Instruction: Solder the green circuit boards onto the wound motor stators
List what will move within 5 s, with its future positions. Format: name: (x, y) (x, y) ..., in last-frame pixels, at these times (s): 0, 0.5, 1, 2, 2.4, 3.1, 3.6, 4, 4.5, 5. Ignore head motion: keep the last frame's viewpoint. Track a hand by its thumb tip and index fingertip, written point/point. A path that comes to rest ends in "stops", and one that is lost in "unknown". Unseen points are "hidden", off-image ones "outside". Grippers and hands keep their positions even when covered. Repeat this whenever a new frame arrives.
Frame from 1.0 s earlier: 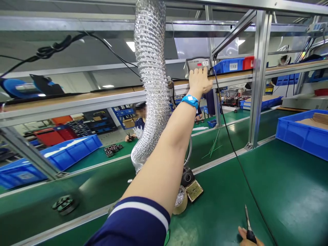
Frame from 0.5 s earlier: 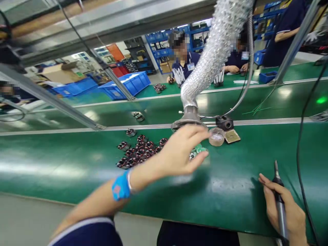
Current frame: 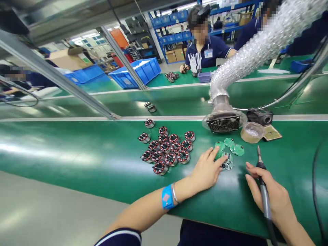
soldering iron: (263, 188) (232, 190) (233, 205) (233, 201) (253, 200) (252, 200) (241, 197) (247, 201) (256, 212) (251, 234)
wound motor stator: (183, 156) (194, 172) (213, 187) (219, 189) (220, 189) (220, 189) (221, 186) (226, 186) (225, 188) (226, 188)
round green circuit board: (227, 165) (227, 165) (227, 165) (227, 165) (218, 172) (230, 183) (226, 186) (227, 182) (226, 186) (227, 187)
left hand: (219, 169)/(225, 156) (195, 178)/(196, 175) (212, 192)/(209, 177) (202, 197)/(199, 188) (216, 175)/(213, 168) (209, 176)/(214, 174) (217, 189)/(220, 179) (227, 192)/(225, 192) (221, 191)/(220, 193) (222, 190)/(221, 193)
right hand: (249, 177)/(249, 171) (220, 185)/(220, 177) (222, 199)/(221, 188) (222, 196)/(221, 189) (239, 190)/(239, 187) (232, 193)/(234, 184) (235, 196)/(225, 185) (233, 193)/(229, 189) (244, 200)/(231, 186) (250, 231)/(236, 215)

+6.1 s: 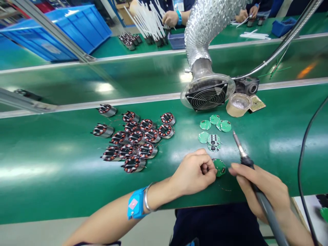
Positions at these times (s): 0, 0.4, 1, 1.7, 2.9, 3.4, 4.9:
soldering iron: (257, 188) (244, 185) (245, 184) (273, 217) (250, 189) (246, 178) (244, 208)
left hand: (213, 172)/(213, 175) (204, 181)/(208, 178) (222, 180)/(216, 181) (212, 175)/(215, 178) (213, 176)/(215, 175) (214, 171)/(216, 173) (209, 171)/(210, 175)
right hand: (242, 178)/(233, 170) (227, 174)/(222, 171) (230, 174)/(222, 173) (264, 211)/(248, 197) (231, 176)/(224, 171) (225, 171)/(221, 162) (244, 204)/(230, 200)

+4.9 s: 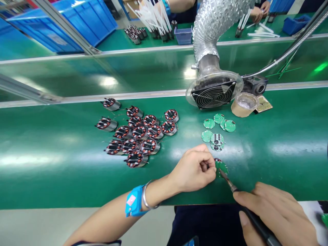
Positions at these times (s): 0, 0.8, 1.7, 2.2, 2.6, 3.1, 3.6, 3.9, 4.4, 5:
soldering iron: (249, 210) (245, 211) (247, 185) (237, 182) (243, 178) (242, 177) (245, 176) (249, 176) (233, 184) (226, 187)
wound motor stator: (219, 169) (219, 169) (218, 169) (212, 168) (213, 167) (214, 165) (215, 165) (217, 167) (215, 170) (218, 171)
round green circuit board: (221, 168) (221, 167) (218, 168) (214, 169) (216, 165) (217, 163) (217, 164) (218, 165) (217, 169) (218, 170)
left hand: (212, 171)/(212, 175) (211, 168)/(211, 172) (212, 172)/(213, 170) (210, 173)/(211, 167) (207, 171)/(211, 164) (210, 170)/(211, 163) (212, 176)/(212, 160) (222, 181)/(221, 168) (218, 178)/(222, 165) (220, 176)/(223, 162)
right hand: (248, 206)/(234, 201) (243, 204)/(230, 199) (227, 175)/(221, 172) (221, 168)/(213, 168) (223, 174)/(218, 167) (225, 171)/(220, 168) (220, 174)/(224, 162) (220, 185)/(229, 161) (216, 174)/(223, 165) (219, 176)/(221, 162)

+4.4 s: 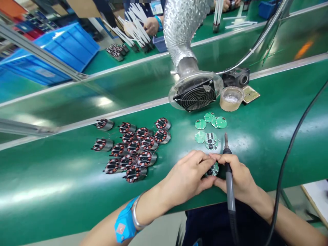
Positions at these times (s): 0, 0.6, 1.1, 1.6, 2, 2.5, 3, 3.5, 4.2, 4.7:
soldering iron: (230, 181) (224, 185) (223, 186) (243, 184) (246, 181) (249, 179) (252, 175) (256, 176) (252, 164) (249, 166)
wound motor stator: (211, 170) (214, 170) (211, 167) (219, 166) (222, 162) (222, 163) (223, 172) (215, 161) (213, 155) (210, 175)
round green circuit board: (212, 169) (214, 169) (211, 165) (219, 165) (222, 162) (224, 163) (225, 170) (213, 148) (210, 144) (209, 173)
left hand: (214, 177)/(217, 163) (217, 175)/(217, 160) (220, 179)/(213, 156) (213, 169)/(214, 161) (214, 166)/(214, 162) (212, 167)/(213, 169) (221, 175)/(215, 166) (211, 160)/(216, 154) (209, 162)/(215, 157) (214, 195)/(211, 164)
right hand: (214, 173)/(217, 163) (217, 175)/(215, 161) (214, 175)/(217, 162) (218, 172)/(228, 162) (221, 169)/(232, 162) (222, 171)/(233, 163) (228, 180)/(233, 165) (228, 163)/(235, 156) (223, 154)/(230, 145) (228, 164)/(229, 161)

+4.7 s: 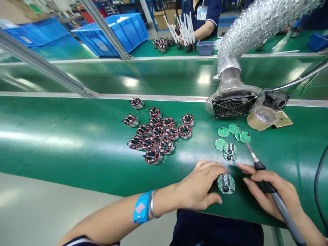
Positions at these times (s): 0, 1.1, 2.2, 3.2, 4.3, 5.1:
soldering iron: (272, 191) (244, 170) (287, 172) (262, 184) (289, 216) (287, 216)
wound motor stator: (185, 131) (225, 160) (240, 166) stops
round green circuit board: (231, 149) hidden (246, 152) (239, 165) stops
left hand: (226, 207)/(229, 175) (223, 156)/(219, 155) (238, 156)/(237, 151) (235, 170)/(234, 168) (232, 167)/(233, 169) (232, 166)/(232, 169)
right hand: (246, 181)/(250, 178) (230, 167)/(230, 157) (255, 150)/(260, 149) (244, 172)/(242, 161) (281, 214)/(271, 192) (276, 210)/(265, 193)

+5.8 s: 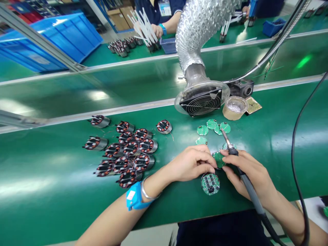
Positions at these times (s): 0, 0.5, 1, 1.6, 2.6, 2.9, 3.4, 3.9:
soldering iron: (245, 180) (246, 179) (241, 173) (274, 204) (267, 204) (280, 190) (245, 175) (246, 170)
left hand: (213, 168)/(215, 171) (221, 165)/(217, 168) (220, 166)/(214, 169) (215, 166)/(215, 171) (214, 166)/(214, 171) (214, 166)/(214, 172) (211, 167)/(219, 172) (226, 167)/(221, 170)
right hand: (230, 166)/(222, 162) (229, 166)/(223, 160) (226, 164)/(219, 154) (259, 194)/(248, 177) (259, 198)/(245, 190) (261, 184)/(259, 167) (228, 164)/(222, 158) (228, 161)/(221, 153)

